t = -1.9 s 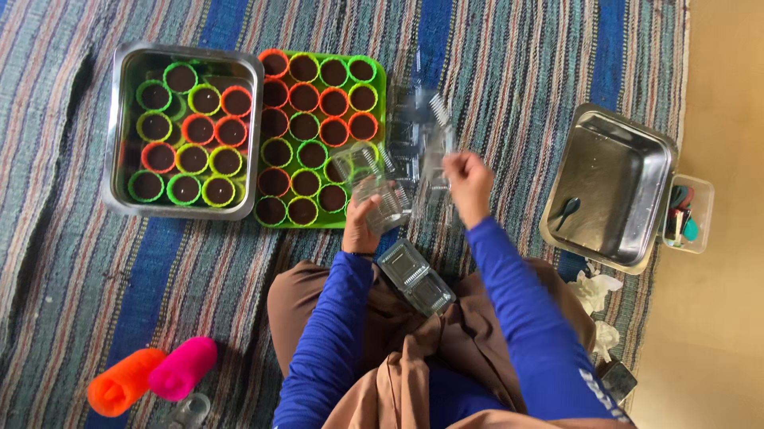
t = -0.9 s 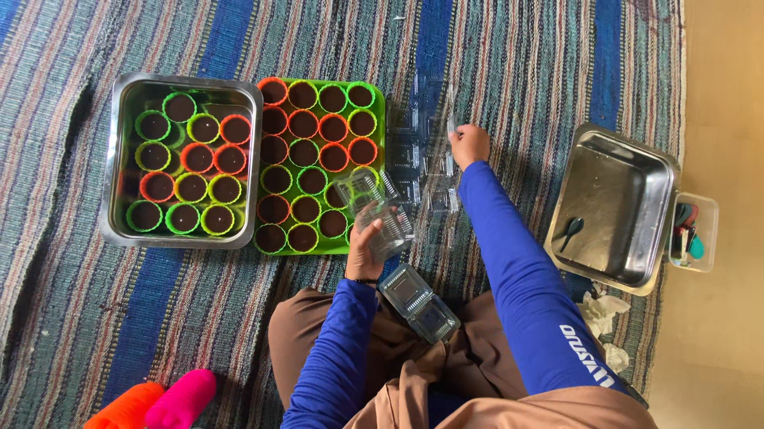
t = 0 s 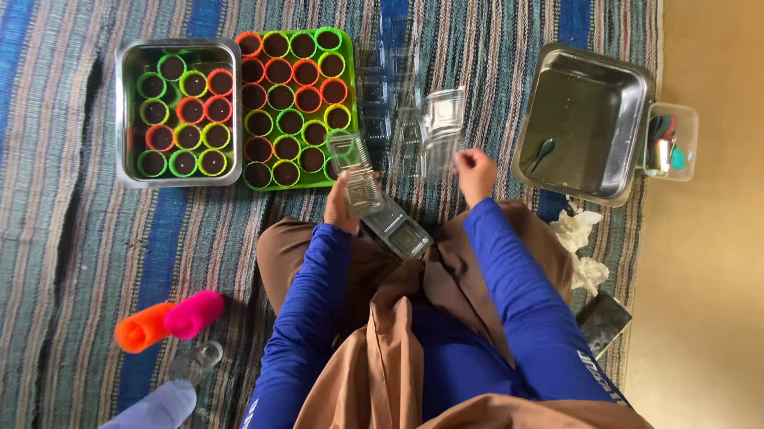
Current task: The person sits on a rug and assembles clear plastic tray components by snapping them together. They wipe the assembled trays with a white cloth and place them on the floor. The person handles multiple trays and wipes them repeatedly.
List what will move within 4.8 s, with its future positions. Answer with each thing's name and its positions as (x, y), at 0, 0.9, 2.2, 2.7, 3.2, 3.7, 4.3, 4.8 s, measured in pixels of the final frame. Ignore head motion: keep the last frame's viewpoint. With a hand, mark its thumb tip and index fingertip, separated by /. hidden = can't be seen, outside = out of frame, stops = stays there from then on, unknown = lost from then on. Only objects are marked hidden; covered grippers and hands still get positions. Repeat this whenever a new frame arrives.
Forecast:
stack of clear plastic clamshells: (355, 173) (360, 173) (377, 175) (371, 159) (370, 134) (364, 139) (365, 144) (359, 140)
clear plastic clamshell: (442, 131) (444, 154) stops
clear plastic clamshell: hidden hidden hidden (415, 134) (451, 108) (442, 112) stops
left hand: (348, 173)/(361, 164) (339, 168)/(362, 162) (378, 186)/(376, 168) (367, 167)/(367, 155) (365, 139)/(372, 129) (345, 143)/(363, 139) stops
right hand: (452, 155)/(453, 156) (454, 156)/(463, 149) (396, 191)/(396, 194) (430, 151)/(429, 153) (467, 116)/(467, 116) (431, 120)/(441, 123) (384, 161)/(388, 165) (438, 98)/(440, 99)

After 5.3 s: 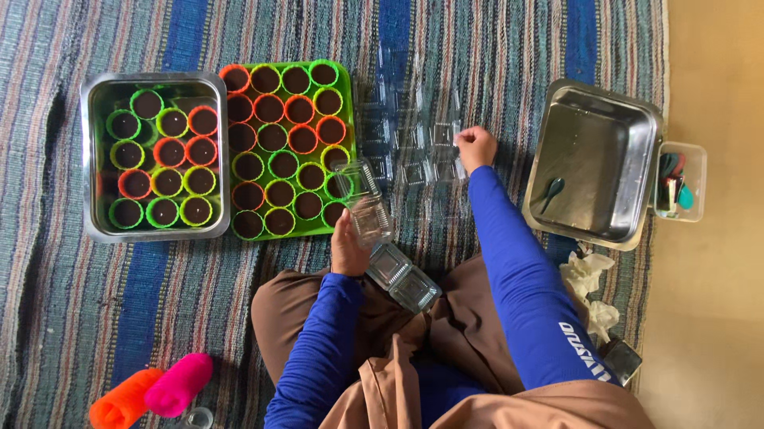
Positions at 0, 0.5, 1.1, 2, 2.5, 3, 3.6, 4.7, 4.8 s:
stack of clear plastic clamshells: (364, 203) (364, 205) (355, 202) (352, 203) (356, 197) (358, 201) (380, 216) (389, 244) (383, 242)
clear plastic clamshell: (443, 123) (444, 129) (439, 147) stops
clear plastic clamshell: hidden hidden hidden (401, 131) (440, 83) (436, 90) (437, 115) stops
left hand: (344, 209)/(364, 200) (345, 210)/(365, 198) (338, 212)/(357, 200) (336, 208)/(356, 197) (339, 205)/(359, 193) (340, 208)/(360, 197) (369, 223)/(382, 212) (395, 260)/(393, 248) (387, 257)/(386, 243)
right hand: (454, 137)/(459, 136) (458, 142)/(469, 136) (375, 216)/(383, 217) (417, 155)/(416, 156) (458, 100)/(457, 97) (454, 104)/(460, 102) (417, 241)/(413, 242) (424, 238)/(423, 234) (457, 215)/(458, 213)

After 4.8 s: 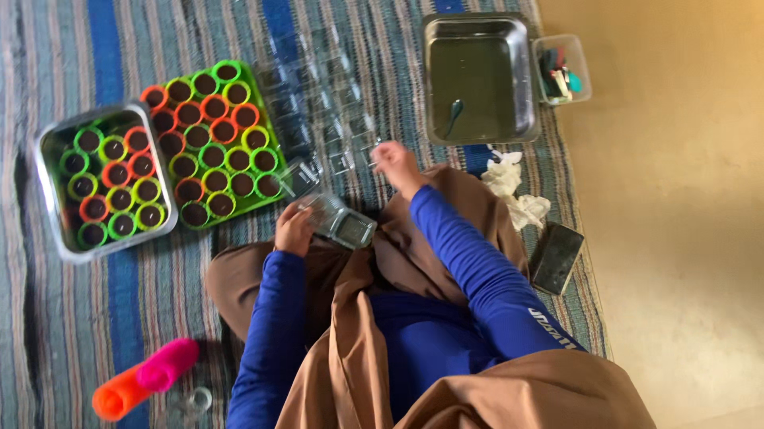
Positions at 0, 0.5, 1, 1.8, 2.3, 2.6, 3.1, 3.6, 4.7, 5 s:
steel pan with a spoon: (481, 79) (483, 80) (499, 93) (531, 111) (529, 109) stops
left hand: (317, 209)/(313, 198) (308, 209)/(305, 203) (302, 210)/(299, 204) (310, 206)/(305, 201) (311, 206)/(304, 200) (312, 203)/(305, 197) (315, 205)/(311, 196) (304, 201)/(309, 191) (313, 201)/(311, 194) (313, 195)/(313, 192)
right hand: (369, 157)/(370, 156) (483, 129)/(482, 141) (483, 151)/(488, 156) (499, 187)/(525, 173) (505, 149)/(506, 168) (398, 150)/(399, 149) (335, 200)/(341, 194) (335, 201)/(338, 199) (417, 150)/(418, 145) (522, 174)/(532, 172)

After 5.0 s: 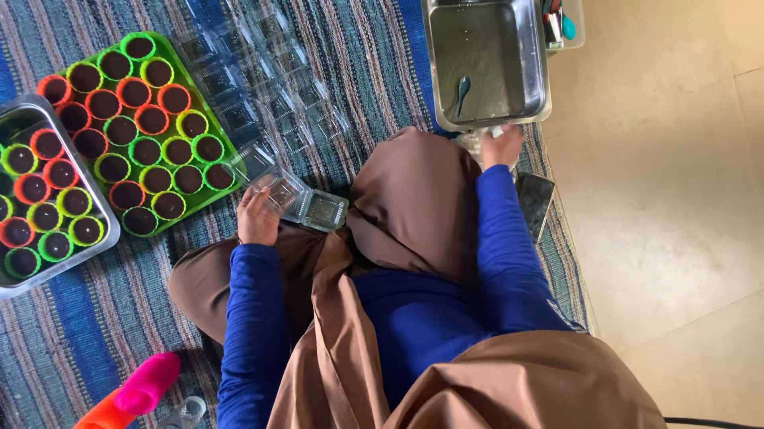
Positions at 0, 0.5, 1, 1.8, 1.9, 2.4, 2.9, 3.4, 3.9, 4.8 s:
stack of clear plastic clamshells: (269, 178) (265, 179) (264, 179) (252, 174) (247, 172) (252, 176) stops
crumpled white tissue: (480, 141) (485, 140) (501, 89) (259, 189) (263, 186) (278, 201) (304, 176) (296, 170) (284, 168) (275, 153)
left hand: (267, 187)/(266, 183) (267, 189)/(266, 184) (268, 190)/(263, 182) (260, 190)/(253, 177) (261, 190)/(256, 180) (264, 193)/(260, 183) (257, 189)/(253, 177) (255, 190)/(254, 178) (248, 187)/(256, 184) (250, 188)/(252, 194)
right hand: (487, 131)/(496, 127) (498, 134)/(501, 140) (494, 109)/(505, 98) (273, 189)/(267, 186) (277, 195)/(272, 191) (290, 201)/(285, 202) (293, 166)/(299, 166) (290, 176)/(298, 169) (289, 177)/(297, 180) (284, 165)/(279, 158)

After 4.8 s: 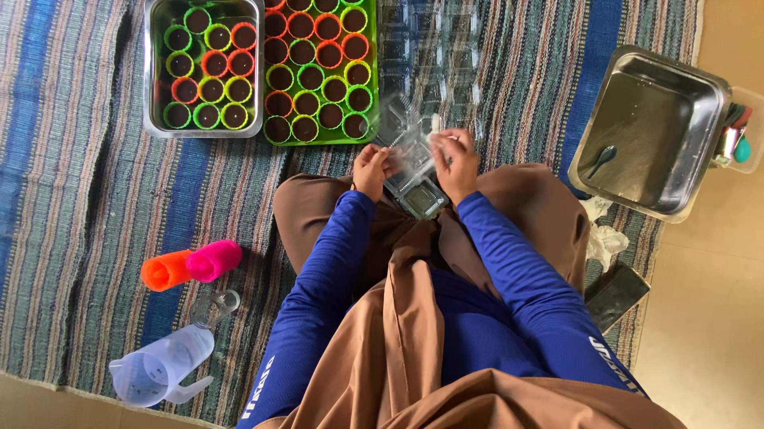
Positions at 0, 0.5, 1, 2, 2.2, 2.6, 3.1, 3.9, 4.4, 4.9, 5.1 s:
stack of clear plastic clamshells: (403, 137) (381, 148) (386, 157) (388, 146) (396, 142) (398, 145) (387, 147) (396, 139) stops
clear plastic clamshell: hidden hidden hidden hidden hidden hidden hidden hidden (440, 106) (506, 117) (502, 118)
crumpled white tissue: (437, 127) (411, 143) (402, 153) (434, 144) (426, 153) (424, 177) (462, 159) (548, 194) (598, 214) stops
left hand: (389, 147)/(387, 153) (396, 147)/(401, 146) (401, 157)/(406, 148) (398, 145)/(395, 143) (407, 154)/(402, 151) (401, 154)/(403, 151) (400, 151)/(403, 152) (408, 152)/(407, 148) (407, 150)/(405, 150) (402, 147)/(402, 148) (400, 146)/(404, 146)
right hand: (434, 141)/(433, 133) (409, 160)/(408, 153) (405, 175)/(400, 160) (437, 150)/(437, 147) (420, 162)/(422, 152) (414, 174)/(413, 165) (457, 157)/(461, 145) (585, 181)/(606, 177) (427, 146)/(431, 137) (524, 123)/(525, 123) (514, 127)/(519, 125)

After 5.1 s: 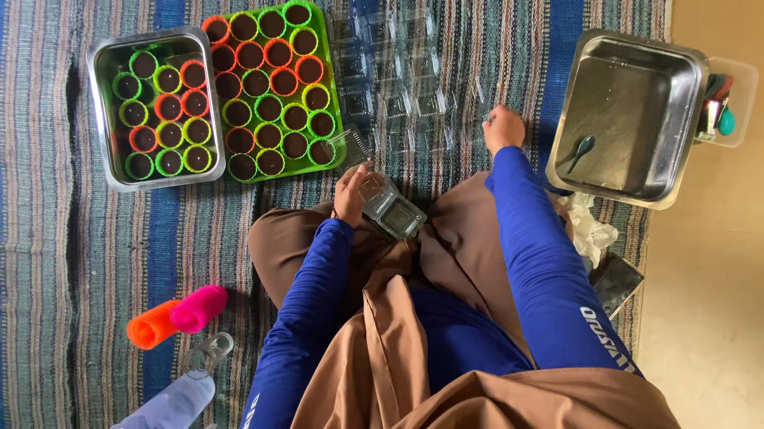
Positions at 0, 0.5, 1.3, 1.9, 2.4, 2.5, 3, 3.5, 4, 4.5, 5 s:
stack of clear plastic clamshells: (359, 164) (360, 161) (364, 163) (363, 157) (370, 152) (370, 150) (372, 148) (371, 151) (365, 153) (361, 166) (348, 165)
clear plastic clamshell: hidden hidden hidden (389, 134) (477, 66) (484, 58) (461, 69) (463, 69) (454, 78) stops
left hand: (365, 165)/(370, 164) (348, 161)/(370, 158) (357, 163)/(377, 156) (358, 163)/(373, 154) (361, 158)/(376, 150) (361, 155)/(376, 148) (365, 154)/(378, 147) (365, 156)/(377, 148) (364, 163)/(368, 151) (363, 171)/(362, 156) (357, 167)/(355, 164)
right hand: (485, 122)/(490, 119) (476, 119)/(494, 112) (393, 179)/(396, 180) (412, 151)/(411, 153) (488, 95)/(488, 93) (496, 87)/(497, 81) (482, 92)/(485, 85) (480, 93)/(486, 88) (406, 143)/(406, 144) (393, 167)/(393, 164) (418, 143)/(418, 141)

